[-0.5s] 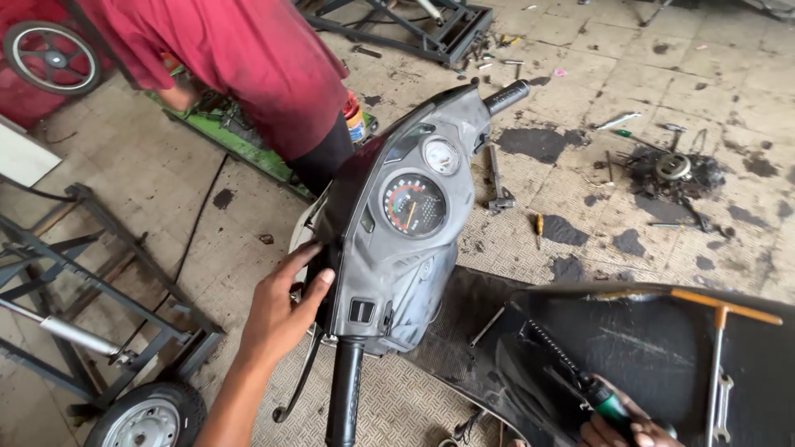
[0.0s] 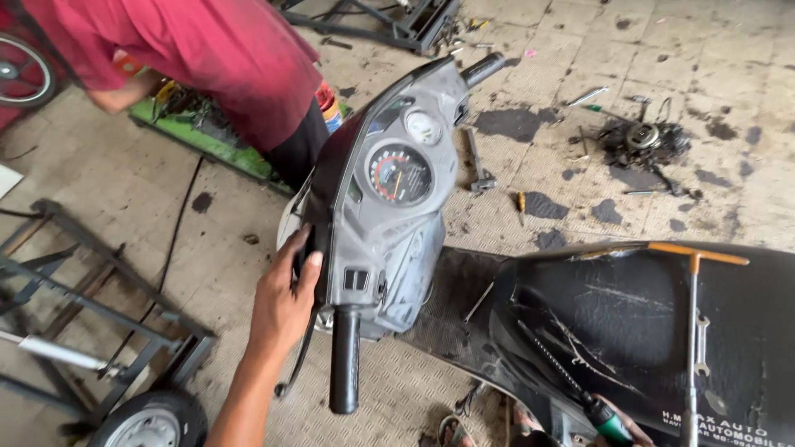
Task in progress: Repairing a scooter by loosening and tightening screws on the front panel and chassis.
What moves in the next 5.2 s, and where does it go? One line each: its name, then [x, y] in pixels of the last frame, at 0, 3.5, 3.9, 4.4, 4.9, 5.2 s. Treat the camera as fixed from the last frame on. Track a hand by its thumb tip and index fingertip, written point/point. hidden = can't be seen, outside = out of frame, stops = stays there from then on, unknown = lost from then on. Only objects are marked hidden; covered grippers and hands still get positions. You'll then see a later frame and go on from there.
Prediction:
green and black T-handle screwdriver: [604, 418] outside [531, 415] [530, 410] [490, 377] [443, 330]
small metal screw: hidden hidden [456, 348] [448, 345] [399, 316] [356, 288]
left hand: [318, 255]/[304, 230] [447, 354]/[448, 353] [450, 346]/[455, 345] [443, 345]/[448, 341] [401, 318]/[409, 314] [357, 291]/[364, 288]
right hand: [632, 429]/[600, 399] outside [560, 422]/[538, 417] [549, 435]/[542, 414] [517, 396]/[499, 380] [452, 362]/[444, 320]

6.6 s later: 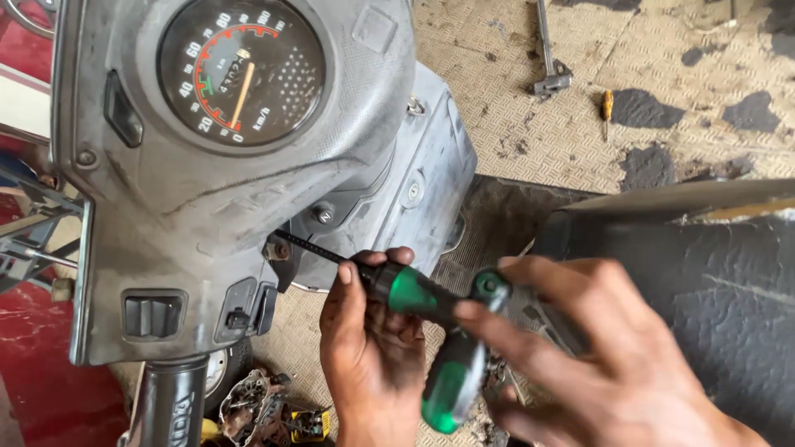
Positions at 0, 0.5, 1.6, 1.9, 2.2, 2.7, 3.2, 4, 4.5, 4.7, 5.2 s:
green and black T-handle screwdriver: [407, 291] [407, 285] [412, 284] [422, 311] [419, 291] [407, 280] [409, 276] [402, 272] [415, 275] [410, 292] [426, 274]
left hand: [339, 273]/[370, 261] [361, 258]/[395, 252] [397, 273]/[402, 261] [399, 272]/[399, 258] [400, 260]/[391, 260] [382, 271]/[379, 249] [382, 276]/[378, 254] [364, 255]/[375, 241] [393, 265]/[392, 245] [400, 264]/[396, 250] [398, 257]/[401, 246]
right hand: [499, 374]/[512, 242] [525, 347]/[548, 287] [536, 322]/[518, 316] [504, 312]/[497, 319] [459, 371]/[493, 286] [521, 272]/[506, 290] [528, 310]/[517, 287] [519, 282]/[510, 269] [554, 315]/[549, 251] [459, 287]/[459, 290] [493, 286]/[482, 279]

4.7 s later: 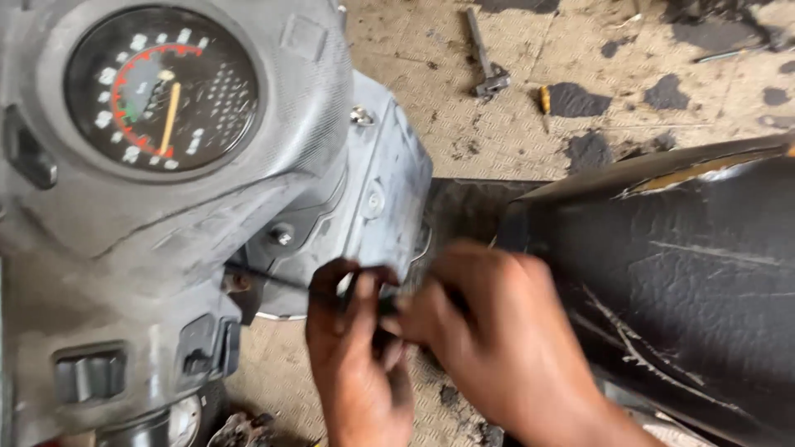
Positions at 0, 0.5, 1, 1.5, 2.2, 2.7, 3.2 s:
green and black T-handle screwdriver: [379, 307] [394, 285] [401, 290] [394, 295] [406, 283] [407, 310] [429, 319]
left hand: [364, 277]/[359, 262] [361, 269]/[364, 258] [365, 271]/[356, 258] [370, 272]/[362, 263] [378, 270]/[367, 259] [364, 263]/[357, 275] [399, 244]/[397, 263]
right hand: [430, 294]/[430, 297] [465, 289]/[452, 284] [479, 281]/[478, 259] [521, 324]/[533, 215] [491, 261]/[469, 236] [469, 316]/[485, 214] [492, 394]/[482, 314]

